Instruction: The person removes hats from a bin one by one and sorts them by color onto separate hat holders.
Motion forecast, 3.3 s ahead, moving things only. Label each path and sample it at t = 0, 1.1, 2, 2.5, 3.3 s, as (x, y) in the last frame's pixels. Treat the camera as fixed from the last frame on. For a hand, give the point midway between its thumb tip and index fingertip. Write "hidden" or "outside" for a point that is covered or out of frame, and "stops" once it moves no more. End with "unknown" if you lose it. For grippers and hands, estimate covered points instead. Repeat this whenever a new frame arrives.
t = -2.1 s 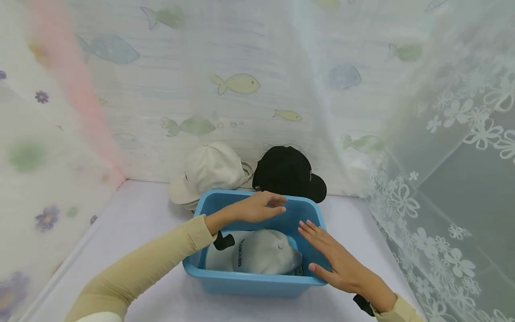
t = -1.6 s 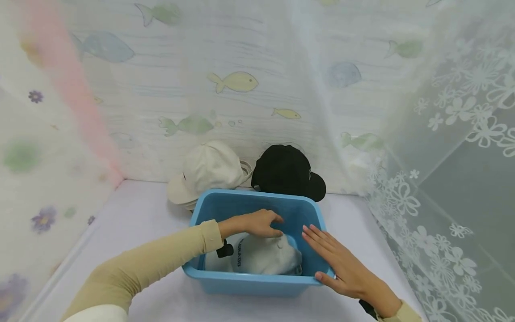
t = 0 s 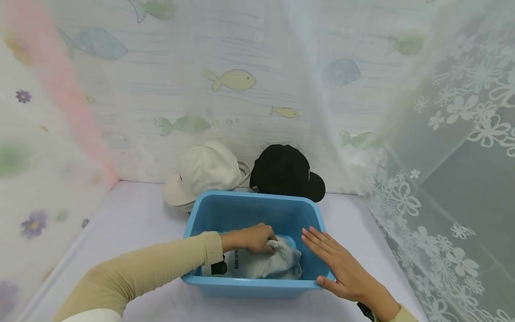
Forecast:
white baseball cap with dark lettering: (262, 261) (265, 251) (267, 239) (262, 231) (248, 169)
left hand: (273, 252) (275, 227) (274, 207) (271, 199) (245, 134)

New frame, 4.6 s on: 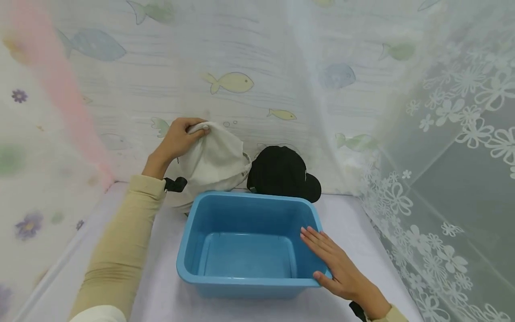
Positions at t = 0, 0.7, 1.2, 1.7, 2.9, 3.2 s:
white baseball cap with dark lettering: (211, 161) (208, 168) (208, 170) (204, 168) (200, 167) (200, 165)
left hand: (209, 127) (207, 140) (206, 143) (174, 137) (164, 183) (166, 182)

